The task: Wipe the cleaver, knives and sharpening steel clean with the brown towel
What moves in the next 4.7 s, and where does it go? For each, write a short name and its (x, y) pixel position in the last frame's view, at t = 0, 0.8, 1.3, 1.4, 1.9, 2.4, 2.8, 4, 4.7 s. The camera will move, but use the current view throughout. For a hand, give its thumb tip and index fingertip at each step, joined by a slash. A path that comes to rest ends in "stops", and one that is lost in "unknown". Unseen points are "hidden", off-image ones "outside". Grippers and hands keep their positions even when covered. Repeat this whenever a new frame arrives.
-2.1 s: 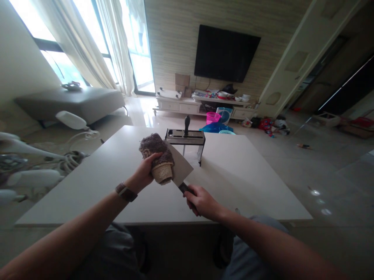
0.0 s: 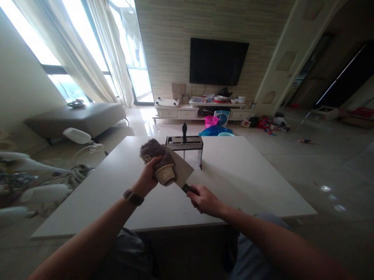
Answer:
brown towel: (158, 161) (176, 173) (162, 161) (153, 157) (121, 157) (132, 158) (129, 160) (149, 161) hidden
cleaver with black handle: (182, 170) (191, 169) (184, 168) (180, 169) (178, 177) (178, 189) (188, 186) (223, 185) (217, 184)
left hand: (163, 158)/(167, 156) (181, 170)/(183, 167) (167, 158)/(170, 155) (158, 154)/(161, 151) (113, 152)/(125, 150) (126, 153)/(135, 150) (124, 155)/(133, 150) (145, 156)/(151, 152) unknown
right hand: (187, 194)/(191, 198) (187, 191)/(189, 196) (188, 190)/(192, 196) (187, 191)/(192, 197) (200, 187)/(198, 184) (202, 188)/(199, 185) (210, 186)/(207, 183) (233, 203)/(235, 202) (206, 163)/(215, 164)

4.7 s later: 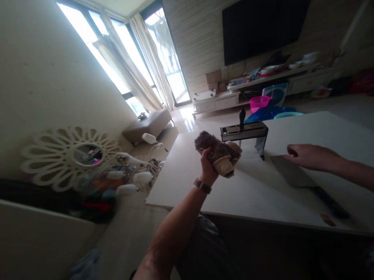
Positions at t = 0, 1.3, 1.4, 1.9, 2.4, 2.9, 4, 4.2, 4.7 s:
brown towel: hidden (223, 152) (224, 150) (231, 150) (225, 149) (233, 152) (220, 147) (224, 149) (228, 148)
sharpening steel with black handle: (241, 127) (242, 115) (242, 112) (252, 96) (244, 133) (250, 167) (255, 158) stops
right hand: (279, 150)/(295, 151) (240, 105)/(243, 103) (242, 98)/(244, 96) (260, 67)/(261, 59) (265, 132)/(277, 120) (267, 175)/(261, 171) (280, 164)/(276, 163) (284, 167)/(280, 164) (277, 166)/(274, 166)

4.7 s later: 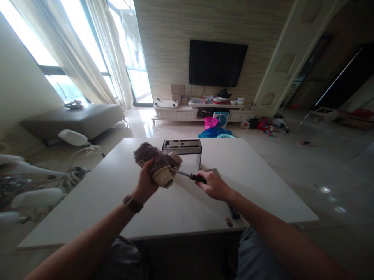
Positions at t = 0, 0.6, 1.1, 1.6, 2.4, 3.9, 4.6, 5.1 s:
brown towel: (157, 163) (160, 163) (172, 172) (173, 174) (173, 176) (172, 174) (140, 160) (162, 167)
sharpening steel with black handle: (186, 174) (184, 175) (186, 180) (177, 178) (188, 182) (187, 183) (172, 180) (179, 181)
left hand: (156, 158)/(162, 156) (158, 158)/(164, 155) (176, 171)/(176, 165) unknown
right hand: (196, 182)/(195, 182) (191, 184)/(190, 185) (186, 187)/(184, 187) (186, 189)/(186, 190) (187, 190)/(184, 189) (185, 190)/(183, 189) (184, 193)/(182, 191) (183, 189)/(183, 191)

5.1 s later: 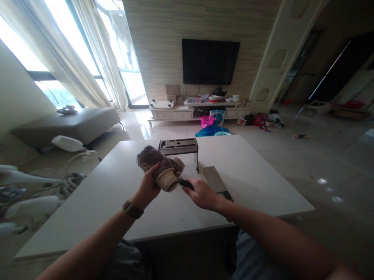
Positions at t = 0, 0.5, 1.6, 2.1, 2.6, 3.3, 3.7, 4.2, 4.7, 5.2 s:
brown towel: (161, 167) (165, 167) (175, 174) (165, 166) (167, 167) (171, 169) (143, 158) (155, 162) (134, 158) (160, 164)
sharpening steel with black handle: (179, 180) hidden (189, 179) (184, 178) (176, 178) (186, 182) (177, 177) (179, 170) (174, 179) (180, 173)
left hand: (162, 164)/(166, 162) (167, 164)/(170, 161) (178, 171)/(180, 169) (169, 164)/(169, 160) unknown

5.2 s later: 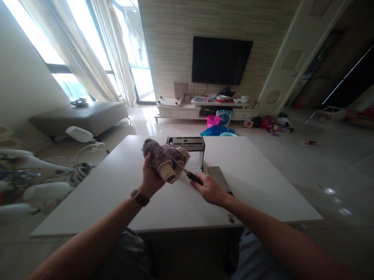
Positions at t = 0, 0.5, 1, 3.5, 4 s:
brown towel: (165, 159) (162, 161) (168, 161) (201, 168) (210, 161)
sharpening steel with black handle: (185, 170) (181, 178) (182, 178) (187, 197) (193, 182)
left hand: (152, 151)/(163, 148) (159, 154)/(166, 151) (170, 158)/(174, 156) (185, 171)/(189, 176) (198, 188)/(192, 194)
right hand: (191, 182)/(192, 185) (189, 187)/(189, 189) (185, 186)/(186, 190) (202, 166)/(199, 166) (209, 162)/(209, 158)

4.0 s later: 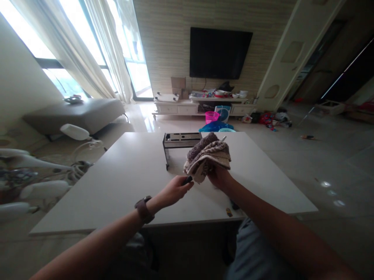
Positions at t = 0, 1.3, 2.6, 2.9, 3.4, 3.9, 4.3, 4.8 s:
brown towel: (207, 156) hidden (200, 163) (221, 148) (223, 146) (201, 163) (216, 151) (230, 144)
sharpening steel with black handle: (191, 177) (186, 182) (216, 145) (199, 171) (196, 167) (218, 145) (197, 172) (199, 170)

